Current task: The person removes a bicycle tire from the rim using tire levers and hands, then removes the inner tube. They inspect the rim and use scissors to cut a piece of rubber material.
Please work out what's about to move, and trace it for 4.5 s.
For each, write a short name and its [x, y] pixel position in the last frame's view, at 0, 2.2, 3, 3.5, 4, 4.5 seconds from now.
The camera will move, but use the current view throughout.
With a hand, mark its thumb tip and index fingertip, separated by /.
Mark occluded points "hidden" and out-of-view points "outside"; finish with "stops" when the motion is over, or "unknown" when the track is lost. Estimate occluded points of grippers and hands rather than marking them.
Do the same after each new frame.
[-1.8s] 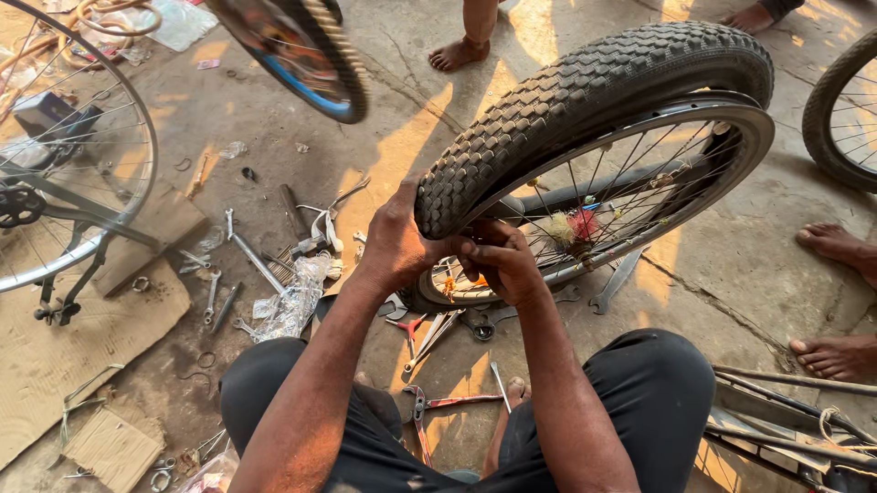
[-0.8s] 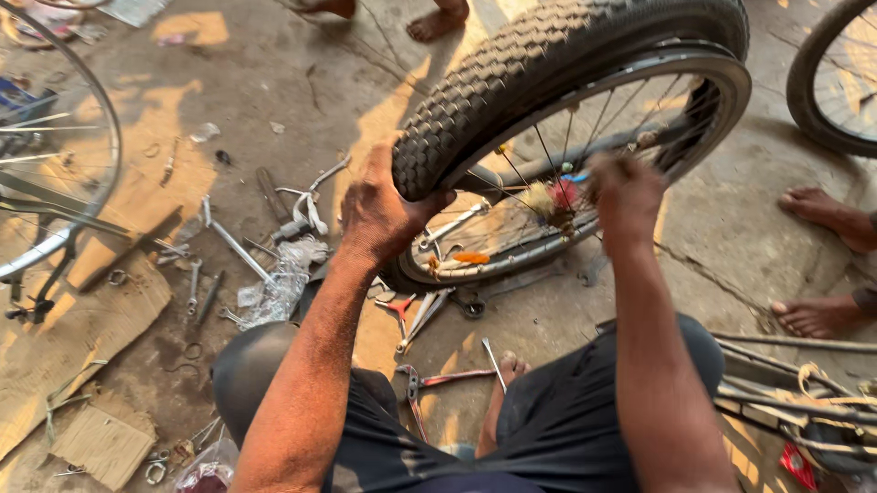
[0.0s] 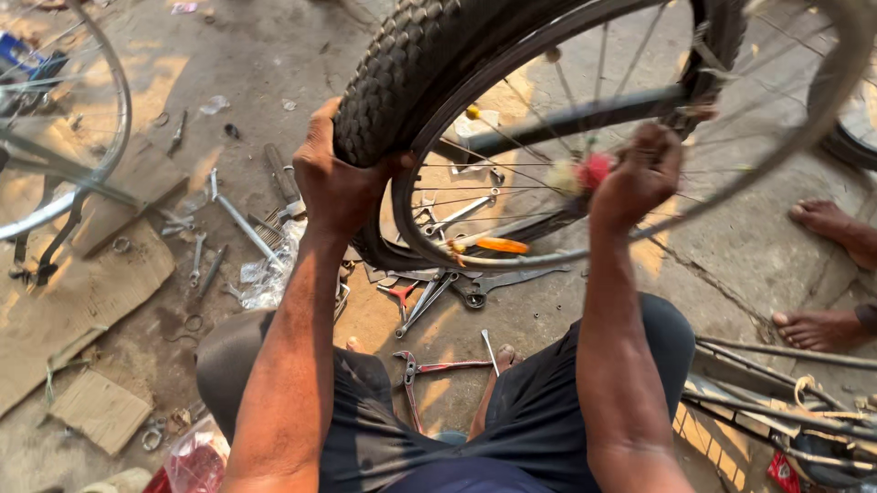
black knobby bicycle tire: [459, 62] [94, 356] stops
spoked bicycle wheel rim: [596, 167] [484, 148] [569, 184] [568, 160] [515, 220] [507, 227]
left hand: [419, 151]/[352, 94] [178, 169]/[36, 87] [468, 181]/[442, 135] [500, 236]/[498, 207] [491, 219]/[489, 187] [487, 275]/[477, 195]
right hand: [649, 125]/[637, 134] [551, 107]/[526, 132] [594, 153]/[592, 157] [574, 140]/[573, 139] [531, 186]/[526, 181] [523, 249]/[527, 220]

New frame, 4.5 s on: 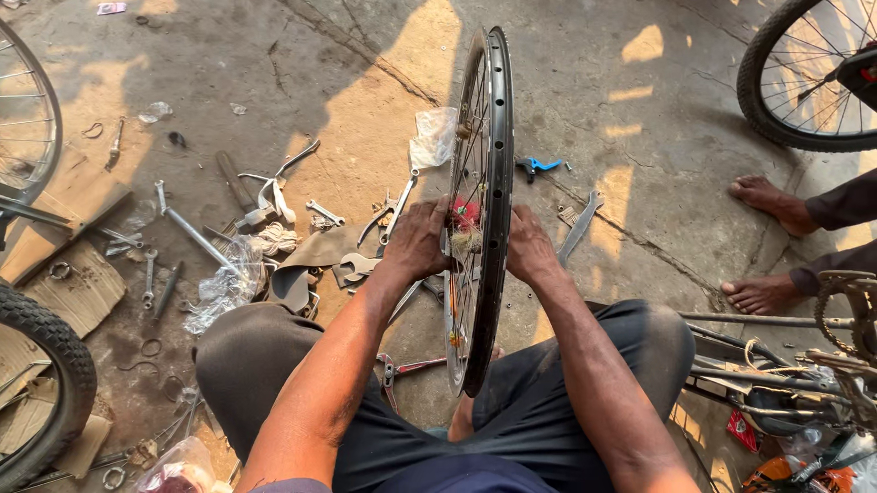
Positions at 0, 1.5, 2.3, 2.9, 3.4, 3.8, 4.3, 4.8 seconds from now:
spoked bicycle wheel rim: [476, 219] [435, 212] [439, 213] [435, 212] [439, 213] stops
left hand: [460, 267]/[444, 189] [431, 224]/[435, 224] [437, 224]/[440, 226] [435, 220]/[437, 220] [440, 223]/[440, 219] [442, 226]/[439, 225] stops
right hand: [492, 240]/[494, 211] [483, 226]/[484, 212] [453, 233]/[454, 228] [514, 229]/[511, 227] [464, 220]/[467, 220] [476, 211]/[488, 220] [502, 218]/[507, 217] [519, 232]/[518, 230]

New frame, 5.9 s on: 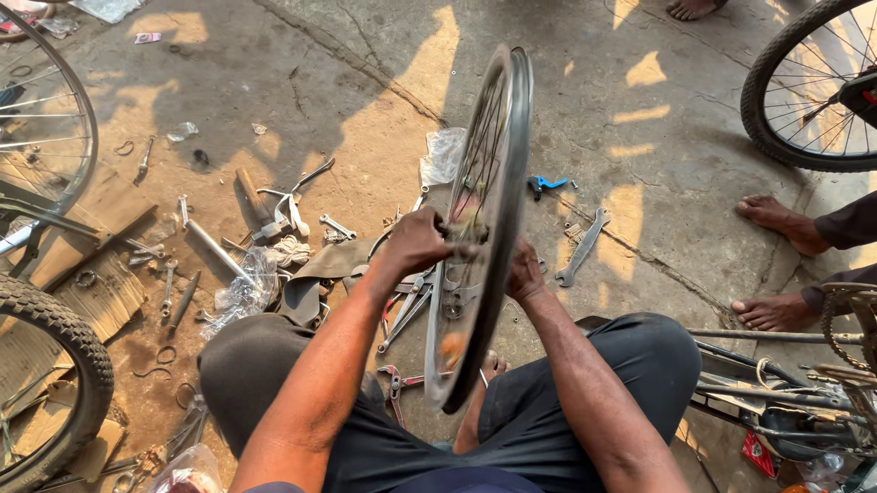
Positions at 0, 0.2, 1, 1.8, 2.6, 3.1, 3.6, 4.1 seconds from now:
left hand: [475, 254]/[440, 230] [461, 201]/[449, 227] [442, 213]/[444, 221] [442, 216]/[443, 228] [442, 212]/[440, 220] [442, 214]/[442, 222] [440, 217]/[442, 224] [446, 213]/[446, 224]
right hand: [466, 235]/[481, 221] [492, 208]/[496, 223] [487, 208]/[483, 223] [484, 205]/[478, 210] [496, 193]/[479, 203] stops

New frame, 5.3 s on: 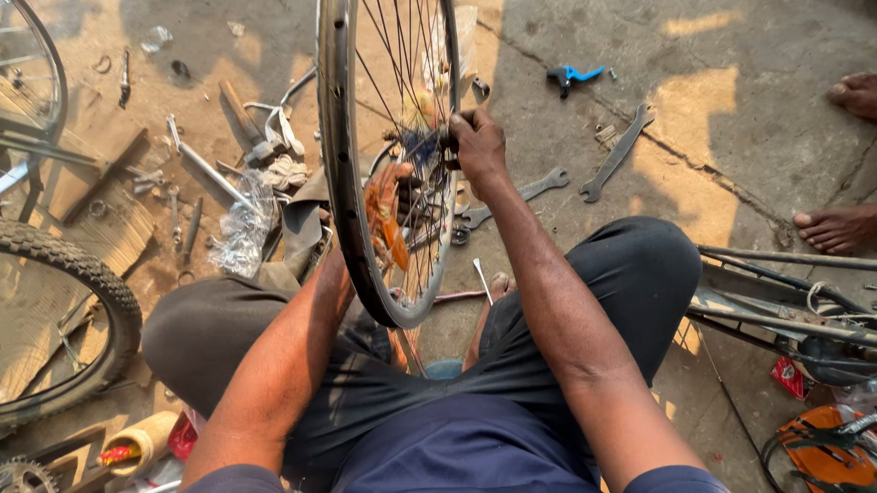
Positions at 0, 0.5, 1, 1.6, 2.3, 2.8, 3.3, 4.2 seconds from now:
spoked bicycle wheel rim: [408, 148] [412, 135] [434, 138] [504, 71] [496, 70] [532, 65] [502, 70] [472, 112]
left hand: [392, 168]/[412, 141] [393, 138]/[401, 156] [354, 104]/[370, 108] [450, 168]/[426, 89] [464, 159]/[451, 89] [499, 158]/[491, 97] [461, 153]/[449, 97] [427, 119]/[448, 100]
right hand: [450, 103]/[445, 113] [453, 99]/[449, 107] [469, 95]/[463, 97] [534, 71]/[526, 74] [517, 85]/[515, 78] [555, 79]/[536, 86] [528, 97]/[526, 84] [495, 106]/[489, 109]

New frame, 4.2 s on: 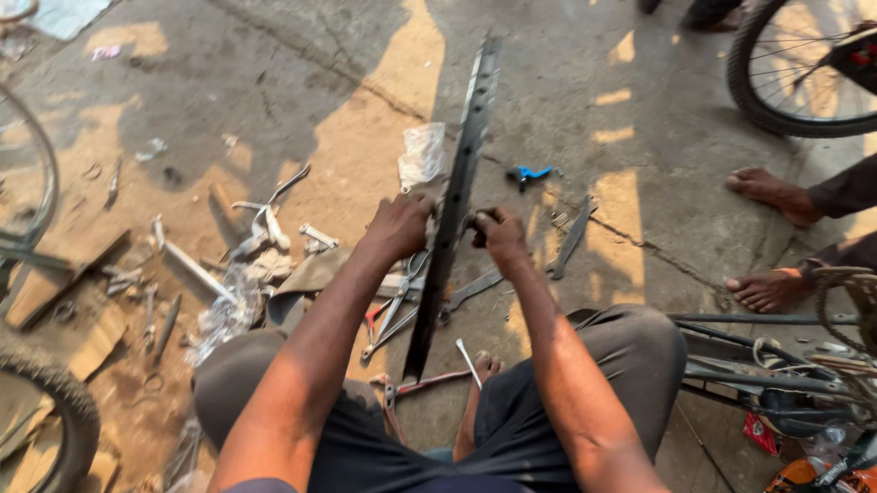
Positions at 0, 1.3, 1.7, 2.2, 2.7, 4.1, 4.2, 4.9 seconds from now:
spoked bicycle wheel rim: [455, 212] [458, 230] [449, 228] [458, 240] [472, 243] [466, 236] [469, 238] [465, 213]
left hand: [418, 220]/[435, 204] [418, 222]/[426, 217] [423, 231]/[425, 218] [445, 267]/[430, 198] [445, 207]/[437, 218] [429, 210]/[433, 213] [430, 210]/[432, 212] [428, 205]/[423, 218]
right hand: [474, 207]/[468, 210] [470, 217]/[469, 210] [470, 218]/[462, 210] [461, 237]/[459, 215] [469, 214]/[465, 217] [475, 215]/[466, 212] [482, 212]/[469, 213] [484, 208]/[478, 210]

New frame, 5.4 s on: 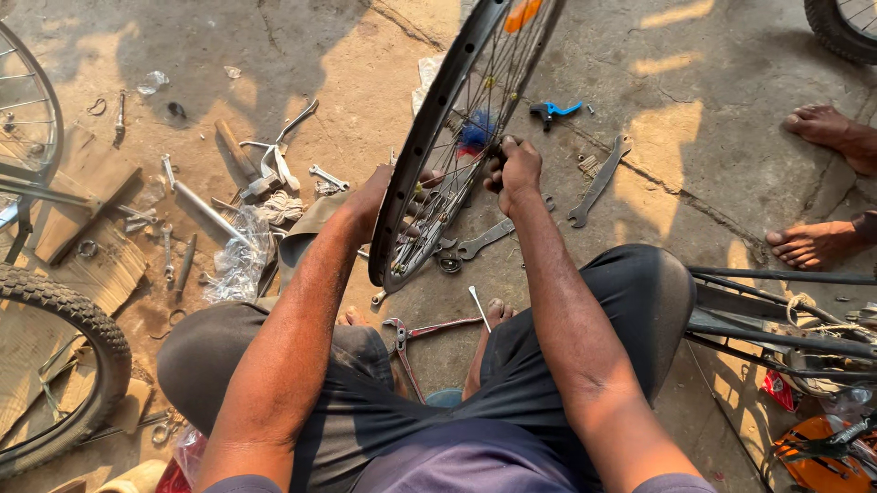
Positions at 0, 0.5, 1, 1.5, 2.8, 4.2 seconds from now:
spoked bicycle wheel rim: [463, 144] [468, 134] [473, 99] [415, 40] [359, 88] [359, 88]
flat piece of dark rubber: [312, 226] [312, 226] [312, 226] [312, 226] [309, 218] [380, 221]
metal scissors: [408, 240] [408, 240] [408, 240] [408, 240] [402, 232] [415, 266]
left hand: [423, 163]/[438, 177] [447, 181]/[454, 191] [411, 144]/[397, 104] [366, 121]/[348, 96] [261, 200]/[266, 200] [364, 203]/[379, 202]
right hand: [505, 129]/[499, 131] [505, 127]/[496, 135] [497, 118]/[489, 126] [496, 71]/[481, 77] [392, 239]/[386, 221] [364, 246]/[373, 247]

